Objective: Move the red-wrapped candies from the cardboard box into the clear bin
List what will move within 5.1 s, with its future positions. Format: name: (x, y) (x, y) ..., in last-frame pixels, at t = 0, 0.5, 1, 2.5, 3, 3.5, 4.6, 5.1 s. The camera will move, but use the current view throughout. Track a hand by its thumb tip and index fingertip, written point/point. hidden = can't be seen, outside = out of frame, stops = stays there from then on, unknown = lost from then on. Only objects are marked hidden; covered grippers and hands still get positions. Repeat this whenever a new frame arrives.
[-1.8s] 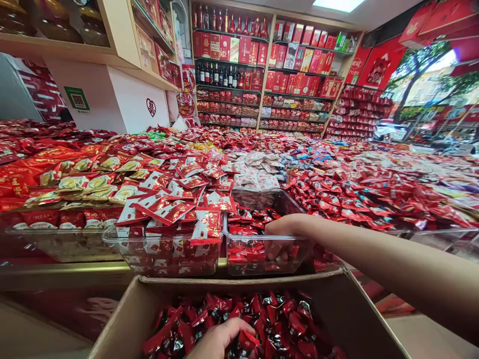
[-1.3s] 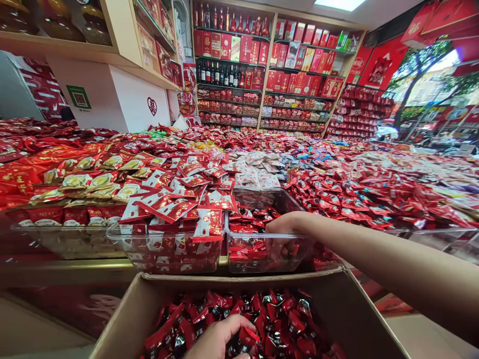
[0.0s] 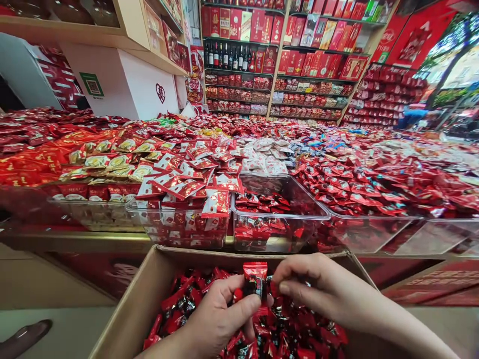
red and black wrapped candy: (255, 278) (253, 286) (259, 292) hidden hidden (266, 279) hidden hidden
left hand: (264, 298)/(272, 296) (251, 284)/(259, 277) (259, 299)/(259, 280) unknown
right hand: (281, 292)/(271, 292) (278, 310)/(272, 314) (264, 304)/(259, 289) (303, 208)/(290, 203) (274, 226)/(269, 229) (275, 278)/(273, 279) (282, 233)/(279, 230) (281, 237)/(280, 236)

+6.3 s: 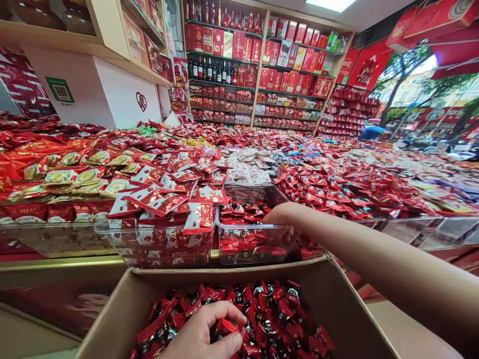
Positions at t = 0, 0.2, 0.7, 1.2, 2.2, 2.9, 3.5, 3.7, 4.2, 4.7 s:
red and black wrapped candy: (227, 328) (227, 327) (227, 327) (228, 329) (230, 330) (229, 333) (228, 330) (235, 328) (243, 302) (241, 216)
left hand: (241, 336)/(243, 325) (240, 338)/(242, 324) (240, 336)/(242, 323) (240, 338)/(244, 328) (240, 342)/(244, 329) (240, 343)/(243, 329) (240, 342)/(245, 329) (234, 333)/(249, 320) (252, 272)/(262, 270) (246, 201)/(257, 198)
right hand: (276, 251)/(278, 248) (277, 251)/(276, 251) (274, 257)/(277, 257) (267, 251)/(262, 248) (269, 252)/(265, 253) (265, 249)/(269, 251) (258, 244)/(268, 248) (257, 243)/(263, 245) stops

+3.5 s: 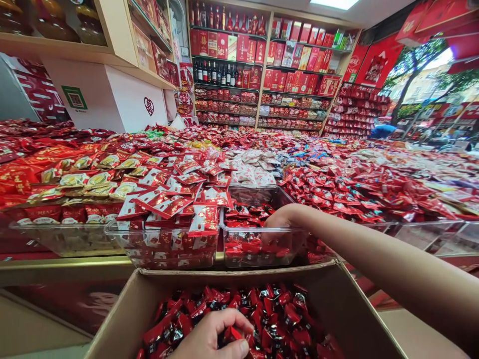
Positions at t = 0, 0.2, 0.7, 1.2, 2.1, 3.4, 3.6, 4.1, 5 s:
red and black wrapped candy: (233, 335) (240, 333) (248, 309) (246, 220) (260, 202) hidden hidden hidden hidden
left hand: (245, 348)/(250, 335) (239, 338)/(254, 326) (257, 278)/(268, 276) (250, 205)/(261, 202) (264, 198)/(267, 195) unknown

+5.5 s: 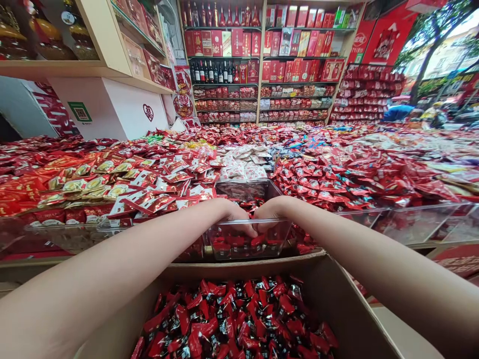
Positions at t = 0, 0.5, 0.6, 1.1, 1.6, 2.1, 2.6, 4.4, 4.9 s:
left hand: (259, 239)/(253, 240) (260, 240)/(252, 243) (260, 240)/(252, 243) (258, 240)/(251, 244) (259, 240)/(249, 242) (252, 247)/(246, 249) (252, 244)/(245, 247) (262, 235)/(252, 246) (260, 240)/(252, 249)

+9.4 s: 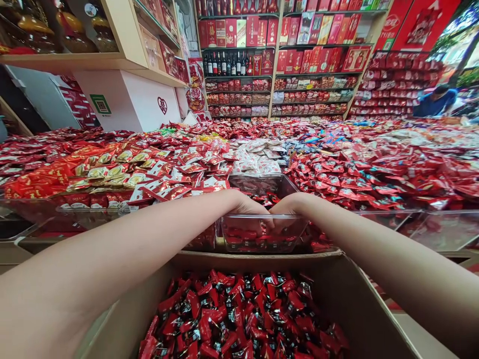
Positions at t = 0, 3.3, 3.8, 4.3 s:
left hand: (276, 229)/(266, 241) (282, 233)/(270, 237) (282, 231)/(268, 231) (278, 231)/(273, 239)
right hand: (274, 241)/(276, 240) (273, 212)/(271, 213) (305, 352)/(279, 311) (293, 318)/(281, 312)

